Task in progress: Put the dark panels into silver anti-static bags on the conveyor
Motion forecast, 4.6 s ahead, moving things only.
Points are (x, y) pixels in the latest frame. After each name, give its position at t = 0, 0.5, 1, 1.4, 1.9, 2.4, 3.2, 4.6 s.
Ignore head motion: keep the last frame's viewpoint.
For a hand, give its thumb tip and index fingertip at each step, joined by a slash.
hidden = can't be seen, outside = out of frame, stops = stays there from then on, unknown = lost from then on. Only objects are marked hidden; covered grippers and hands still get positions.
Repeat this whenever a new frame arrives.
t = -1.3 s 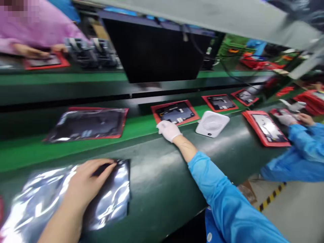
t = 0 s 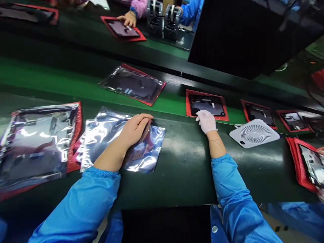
dark flat panel: (207, 105) (201, 106) (197, 102) (191, 119) (183, 137) (160, 141) (165, 105) (149, 89)
silver anti-static bag: (129, 143) (129, 143) (129, 143) (129, 143) (120, 145) (111, 152) (159, 105) (148, 89)
left hand: (147, 118)/(153, 118) (149, 119)/(154, 119) (149, 118)/(155, 119) (148, 118)/(154, 118) (146, 122)/(154, 117) (144, 122)/(152, 119) (144, 130)/(150, 125) (160, 131)/(159, 132)
right hand: (199, 112)/(197, 115) (215, 112)/(222, 109) (213, 99)/(214, 103) (211, 126)/(207, 124) (201, 139)/(197, 135) (171, 137)/(169, 132) (185, 104)/(184, 105) (202, 110)/(202, 114)

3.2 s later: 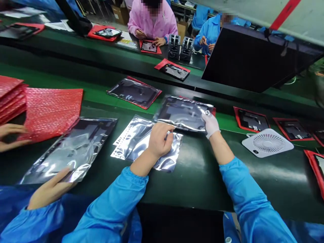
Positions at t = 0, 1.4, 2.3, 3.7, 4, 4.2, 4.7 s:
dark flat panel: (185, 113) (184, 102) stops
silver anti-static bag: (183, 113) (183, 102) stops
left hand: (171, 133)/(173, 129) (178, 135)/(177, 137) (177, 134)/(178, 135) (179, 137)/(180, 137) stops
right hand: (200, 113)/(198, 114) (214, 118)/(213, 122) (215, 119)/(213, 122) (213, 119)/(219, 126) unknown

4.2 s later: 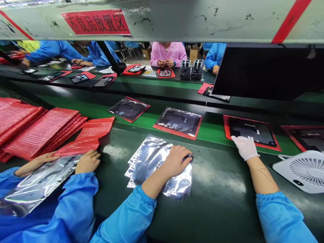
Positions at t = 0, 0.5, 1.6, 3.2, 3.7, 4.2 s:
dark flat panel: (251, 131) (251, 131) (251, 131) (233, 126) (200, 121) (221, 149)
red bubble-wrap pouch: (251, 132) (251, 132) (251, 132) (251, 132) (209, 125) (227, 147)
left hand: (190, 158)/(191, 156) (190, 158)/(191, 156) (190, 158)/(191, 156) (190, 154)/(189, 152) (189, 152)/(189, 152) (183, 145)/(186, 148)
right hand: (230, 139)/(230, 142) (229, 139)/(229, 143) (228, 138)/(231, 145) (235, 127)/(235, 129) (204, 115)/(205, 120) (240, 148)/(235, 142)

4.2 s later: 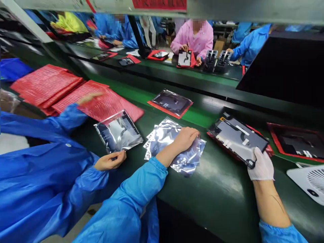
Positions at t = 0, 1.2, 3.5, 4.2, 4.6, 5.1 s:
dark flat panel: (238, 138) (204, 153) (181, 104) stops
silver anti-static bag: (178, 146) (174, 145) (181, 104) stops
dark flat panel: (300, 143) (300, 143) (300, 143) (300, 143) (300, 143) (251, 123)
red bubble-wrap pouch: (242, 140) (207, 97) stops
left hand: (196, 131)/(199, 135) (201, 134)/(204, 134) (208, 144)/(205, 138) (211, 141)/(209, 140) (210, 144)/(207, 142) (204, 144)/(205, 144)
right hand: (255, 145)/(248, 139) (224, 151)/(218, 148) (225, 143)/(224, 145) (226, 142)/(222, 142) (252, 135)/(253, 131) (260, 128)/(274, 132)

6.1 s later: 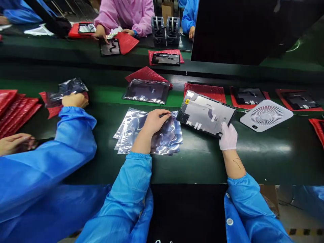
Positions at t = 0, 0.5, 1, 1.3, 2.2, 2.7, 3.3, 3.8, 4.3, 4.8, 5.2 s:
dark flat panel: (206, 114) (197, 126) (188, 129) (158, 135) (181, 90) stops
silver anti-static bag: (154, 131) (150, 132) (150, 133) (153, 135) (180, 90) stops
left hand: (169, 114)/(170, 113) (167, 114)/(170, 108) (171, 117)/(173, 110) (179, 117)/(181, 112) (178, 125)/(180, 118) (178, 124)/(177, 114) (176, 118)/(174, 118) (173, 117)/(174, 115) (177, 122)/(178, 123) (178, 122)/(178, 123) (176, 121)/(180, 121)
right hand: (223, 121)/(218, 121) (213, 126)/(209, 126) (203, 128)/(201, 129) (171, 135)/(174, 122) (206, 93)/(204, 100) (184, 104)/(190, 115) (180, 109)/(180, 117) (183, 102)/(182, 112) (183, 102)/(182, 112) (181, 104)/(181, 113) (181, 105)/(181, 113)

